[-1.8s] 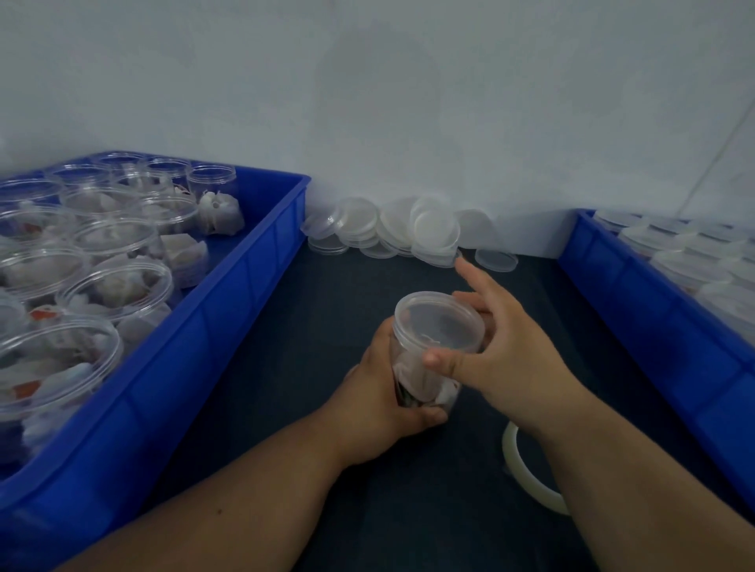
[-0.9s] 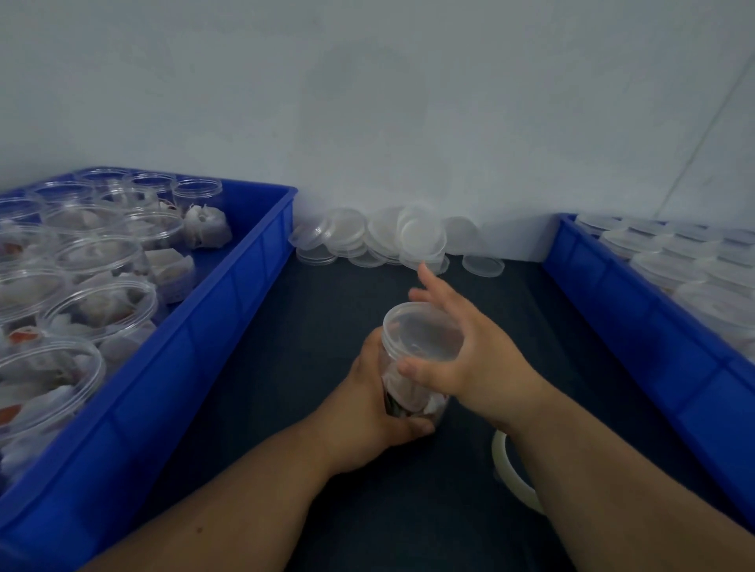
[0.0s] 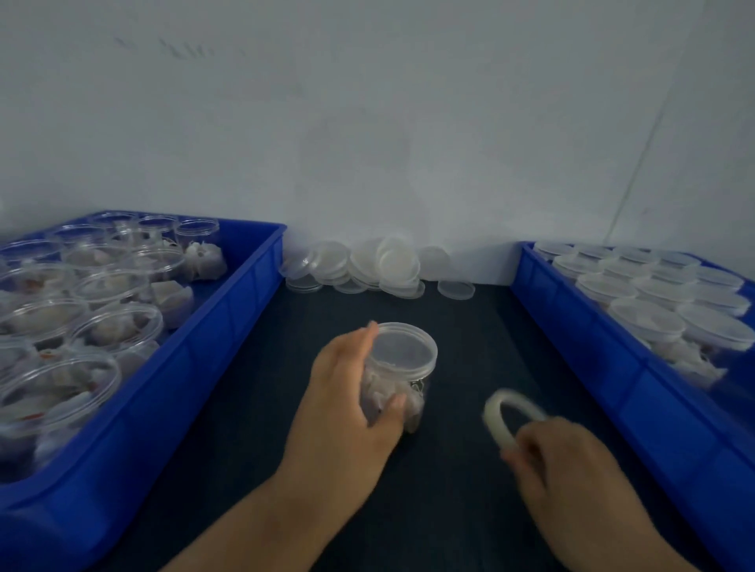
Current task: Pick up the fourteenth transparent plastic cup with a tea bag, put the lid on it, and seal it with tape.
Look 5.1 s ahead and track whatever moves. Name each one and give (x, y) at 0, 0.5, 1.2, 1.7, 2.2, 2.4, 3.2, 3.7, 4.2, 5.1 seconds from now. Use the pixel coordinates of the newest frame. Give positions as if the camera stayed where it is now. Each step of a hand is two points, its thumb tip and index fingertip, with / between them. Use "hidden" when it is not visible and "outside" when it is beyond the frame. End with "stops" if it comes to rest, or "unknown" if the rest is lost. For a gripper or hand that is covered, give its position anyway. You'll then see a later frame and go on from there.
clear plastic cup with tea bags: (398, 383) (400, 388) (400, 388) (400, 388) (398, 386) (415, 405) (445, 494) (456, 510) (457, 511) (463, 528)
translucent round plastic lid: (400, 349) (402, 352) (402, 352) (402, 352) (399, 346) (401, 335) (453, 392) (463, 403) (465, 405) (472, 437)
roll of clear tape: (521, 427) (480, 421) (473, 453) (471, 474) (518, 383) (538, 369) (550, 378) (553, 374) (557, 390) (571, 490)
left hand: (411, 397)/(381, 316) (462, 449)/(451, 385) (438, 457)/(435, 456) (442, 473)/(440, 481) (429, 394)/(365, 294) (424, 380)/(349, 288) (493, 454)/(440, 339) (504, 462)/(448, 346) (525, 484)/(454, 362) (538, 544)/(442, 376)
right hand: (485, 442)/(511, 463) (472, 489)/(482, 482) (442, 523)/(465, 512) (454, 476)/(438, 467) (488, 409)/(475, 414) (509, 393)/(502, 403) (495, 417)/(497, 435) (508, 408)/(507, 420) (501, 428)/(497, 442) (488, 501)/(500, 360)

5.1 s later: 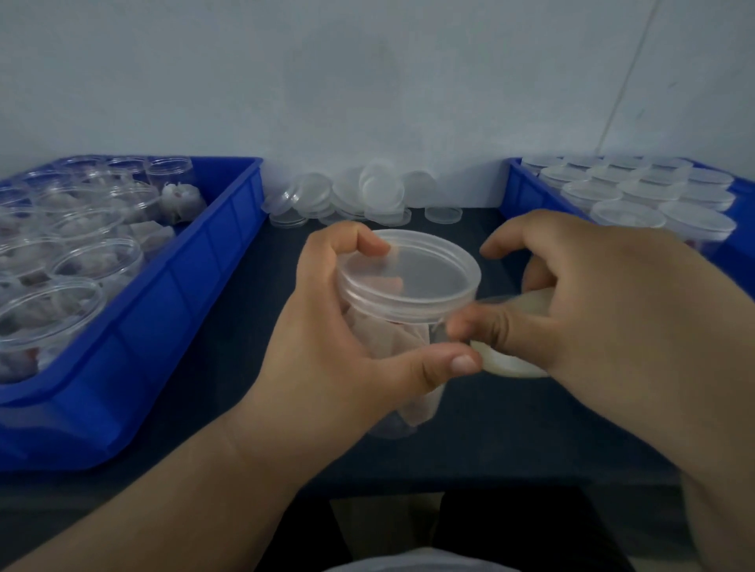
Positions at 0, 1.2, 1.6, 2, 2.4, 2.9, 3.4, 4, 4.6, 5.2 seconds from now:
clear plastic cup with tea bags: (402, 348) (392, 368) (385, 366) (399, 376) (404, 361) (386, 373) (407, 385) (399, 361) (398, 345) (394, 345)
translucent round plastic lid: (409, 271) (380, 267) (379, 271) (396, 274) (406, 270) (384, 285) (403, 286) (394, 283) (396, 258) (398, 267)
roll of clear tape: (519, 336) (504, 273) (512, 276) (520, 283) (508, 282) (495, 293) (521, 289) (491, 291) (504, 274) (496, 289)
left hand: (478, 367)/(394, 242) (396, 286)/(379, 260) (401, 284)/(375, 255) (419, 312)/(388, 245) (400, 297)/(394, 250) (405, 296)/(356, 244) (403, 327)/(384, 259) (432, 313)/(379, 246) (422, 263)/(370, 226) (440, 305)/(383, 226)
right hand: (428, 329)/(459, 234) (459, 278)/(458, 207) (489, 244)/(480, 182) (481, 257)/(468, 195) (466, 263)/(466, 216) (463, 280)/(447, 234) (473, 285)/(460, 211) (454, 296)/(442, 215) (480, 269)/(453, 214) (451, 284)/(436, 225)

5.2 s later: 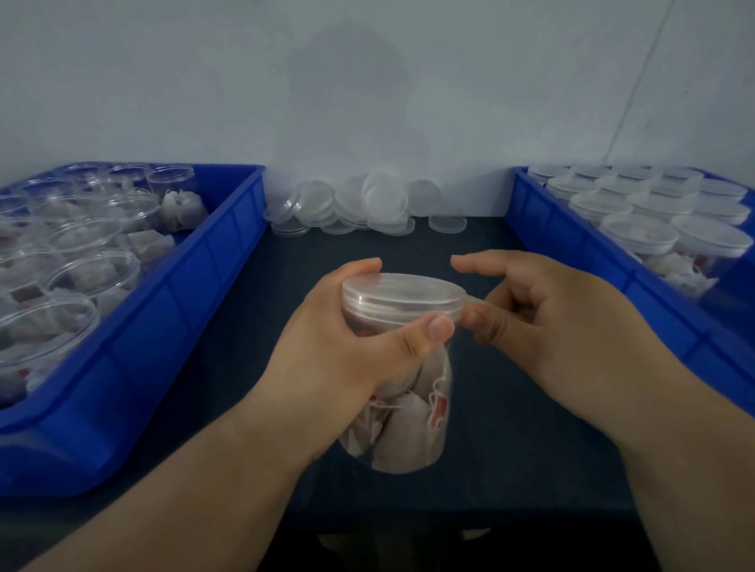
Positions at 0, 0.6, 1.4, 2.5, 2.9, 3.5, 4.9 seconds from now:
clear plastic cup with tea bags: (398, 381) (387, 358) (415, 372) (405, 365) (396, 361) (405, 377) (381, 365)
translucent round plastic lid: (403, 296) (388, 270) (404, 274) (401, 272) (401, 283) (401, 280) (391, 297)
roll of clear tape: (507, 318) (499, 282) (512, 289) (507, 293) (499, 306) (517, 287) (472, 368)
left hand: (448, 340)/(387, 246) (431, 309)/(346, 201) (432, 301)/(408, 266) (422, 311)/(431, 282) (453, 322)/(384, 234) (422, 296)/(437, 300) (451, 350)/(360, 221)
right hand: (459, 313)/(443, 247) (496, 292)/(462, 212) (466, 268)/(442, 215) (471, 281)/(446, 224) (448, 306)/(432, 251) (483, 280)/(456, 220) (433, 340)/(415, 321)

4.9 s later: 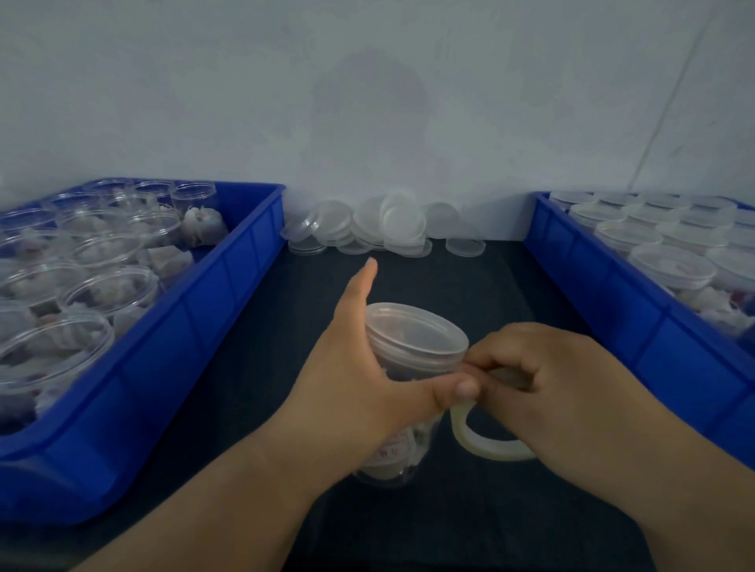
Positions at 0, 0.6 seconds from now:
translucent round plastic lid: (414, 333) (403, 321)
roll of clear tape: (500, 415) (497, 378)
left hand: (480, 398)/(382, 249) (481, 378)/(403, 305)
right hand: (458, 382)/(438, 359) (454, 336)/(462, 353)

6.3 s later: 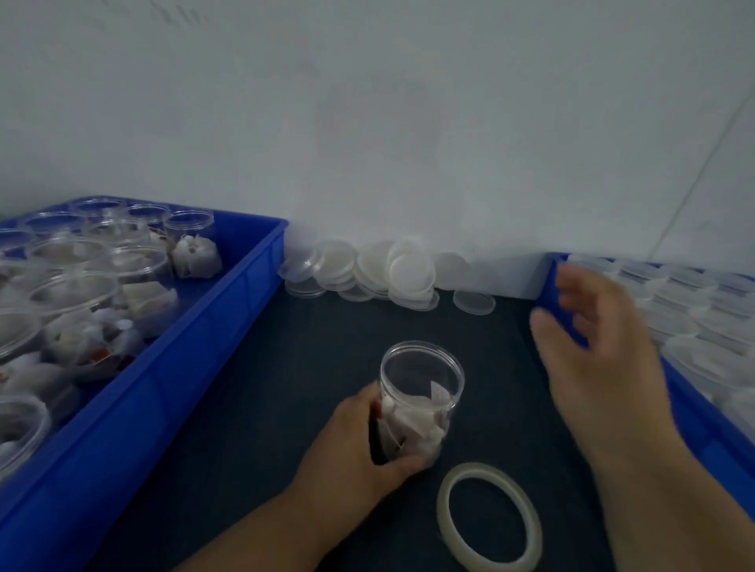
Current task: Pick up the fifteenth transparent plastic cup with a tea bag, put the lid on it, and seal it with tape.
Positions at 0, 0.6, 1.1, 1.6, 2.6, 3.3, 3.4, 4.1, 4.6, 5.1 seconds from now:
translucent round plastic lid: (474, 302) (468, 301) (505, 258) (442, 359) (431, 375) (431, 378) stops
right hand: (531, 311)/(553, 263) (445, 310)/(473, 309) (516, 261)/(516, 265) (465, 346)/(461, 331) (422, 423)/(417, 379) (443, 418)/(409, 378) (444, 421)/(409, 381) (444, 419)/(400, 383) (399, 425)/(392, 372) (420, 424)/(441, 314)

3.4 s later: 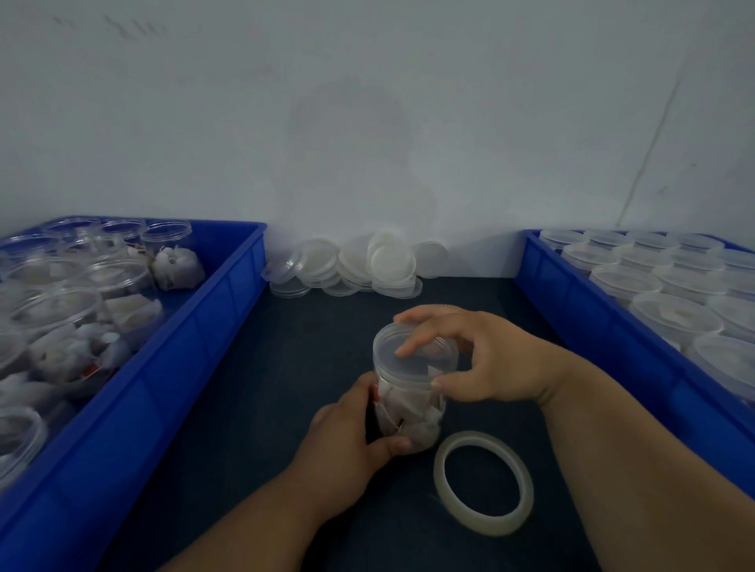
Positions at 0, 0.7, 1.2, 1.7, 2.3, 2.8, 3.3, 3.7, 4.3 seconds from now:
roll of clear tape: (484, 482) (484, 482) (484, 482) (484, 482) (484, 482) (484, 482) (484, 482) (484, 482) (495, 448)
clear plastic cup with tea bags: (410, 395) (412, 397) (410, 396) (412, 394) (411, 393) (407, 398) (407, 429) (405, 424) (392, 395)
translucent round plastic lid: (415, 351) (416, 352) (411, 353) (414, 355) (413, 353) (415, 353) (413, 376) (405, 366) (395, 354)
left hand: (411, 437)/(397, 376) (411, 438)/(392, 378) (409, 438)/(394, 379) (414, 438)/(390, 376) (413, 437)/(390, 371) (425, 469)/(389, 362) (423, 480)/(403, 379) (431, 472)/(407, 386) (433, 453)/(363, 370)
right hand: (431, 389)/(394, 356) (431, 388)/(385, 358) (387, 397)/(377, 349) (407, 393)/(417, 289) (386, 392)/(415, 293) (382, 397)/(411, 300) (397, 428)/(383, 334) (369, 407)/(410, 295) (472, 490)/(493, 509)

